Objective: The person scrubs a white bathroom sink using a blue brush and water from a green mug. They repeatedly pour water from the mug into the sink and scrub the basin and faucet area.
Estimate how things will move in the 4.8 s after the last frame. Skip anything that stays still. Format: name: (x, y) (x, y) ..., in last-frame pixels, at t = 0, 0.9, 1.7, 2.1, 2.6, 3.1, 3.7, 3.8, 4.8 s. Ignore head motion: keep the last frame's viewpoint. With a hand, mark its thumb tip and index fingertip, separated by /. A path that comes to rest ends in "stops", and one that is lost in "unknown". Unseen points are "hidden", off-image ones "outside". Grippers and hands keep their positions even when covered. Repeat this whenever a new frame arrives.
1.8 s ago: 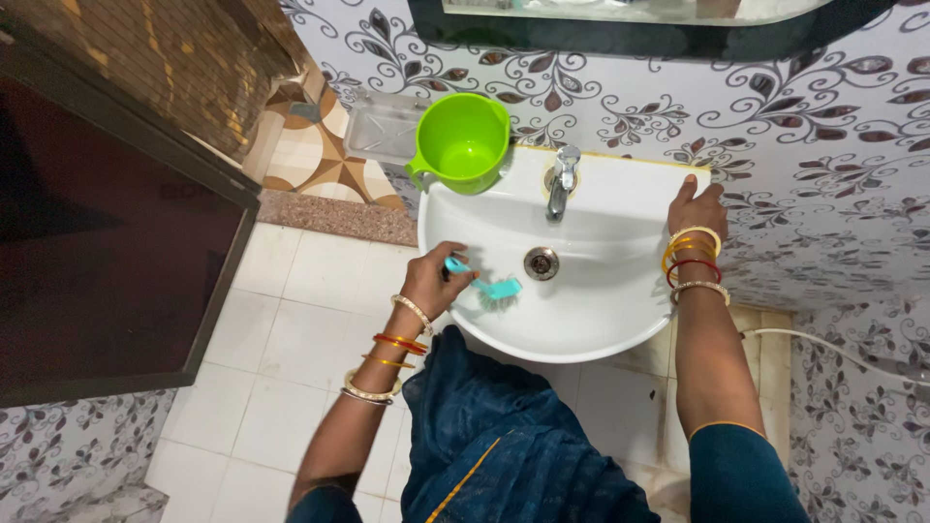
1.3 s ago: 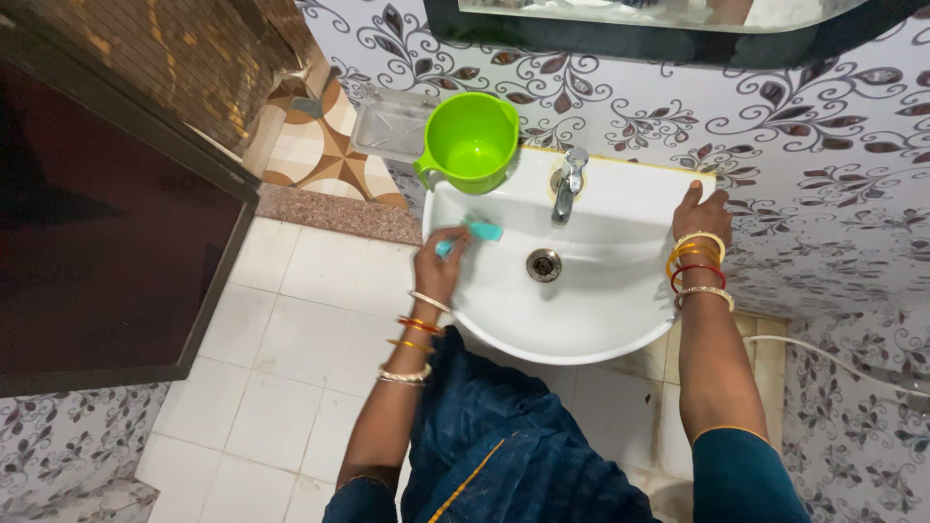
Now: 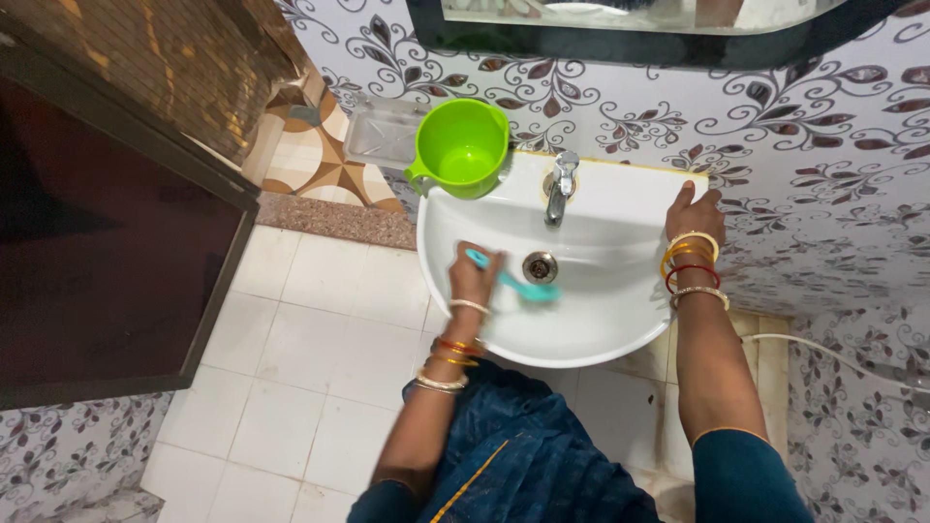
turquoise blue scrub brush: (510, 280) (460, 272) (501, 288) (548, 302) (555, 303) (557, 298) (523, 288) (479, 280) (510, 278)
left hand: (502, 253)/(482, 254) (437, 249)/(419, 247) (480, 256)/(462, 249) (518, 266)/(498, 264) (521, 266)/(502, 263) (529, 263)/(508, 259) (497, 252)/(477, 248) (461, 248)/(441, 245) (488, 247)/(469, 247)

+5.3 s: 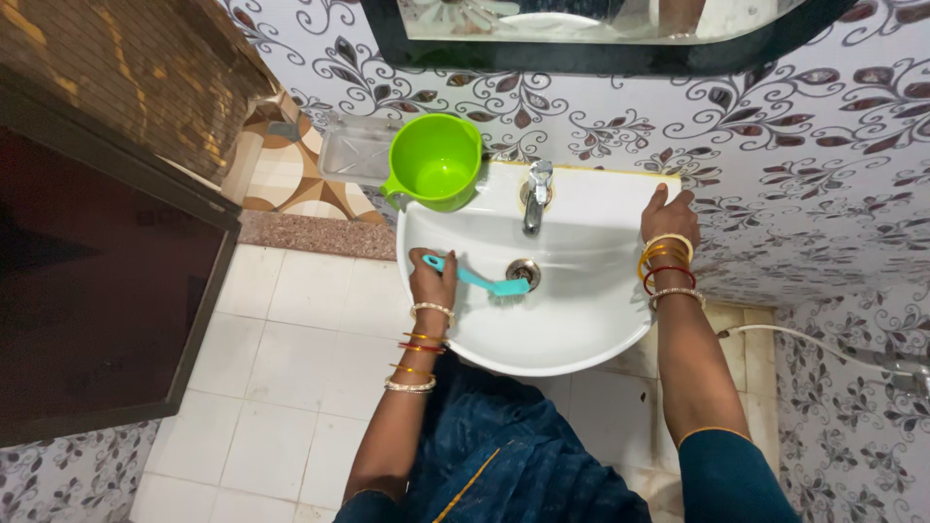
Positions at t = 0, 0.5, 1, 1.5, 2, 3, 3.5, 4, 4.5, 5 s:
turquoise blue scrub brush: (475, 279) (479, 278) (489, 282) (488, 270) (507, 273) (525, 263) (511, 260) (497, 262) stops
left hand: (461, 256)/(440, 257) (457, 258)/(439, 260) (473, 261)/(455, 263) (468, 254)/(452, 253) (499, 268)/(498, 263) (518, 259)/(517, 254) (504, 261)/(502, 254) (490, 264)/(488, 258) (490, 266)/(488, 260) (482, 262)/(480, 260)

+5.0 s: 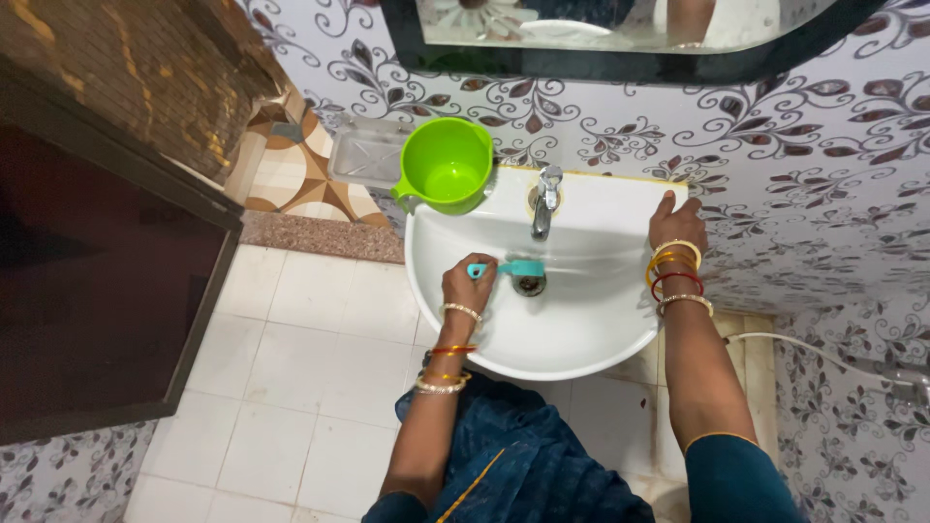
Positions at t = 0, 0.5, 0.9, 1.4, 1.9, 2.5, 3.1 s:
turquoise blue scrub brush: (506, 269) (512, 277) (478, 278) (472, 277) (468, 289) (521, 291) (527, 290)
left hand: (491, 266)/(489, 264) (497, 264)/(496, 257) (460, 251)/(456, 248) (460, 257)/(455, 250) (450, 269)/(444, 258) (512, 280)/(506, 262) (519, 284)/(521, 271)

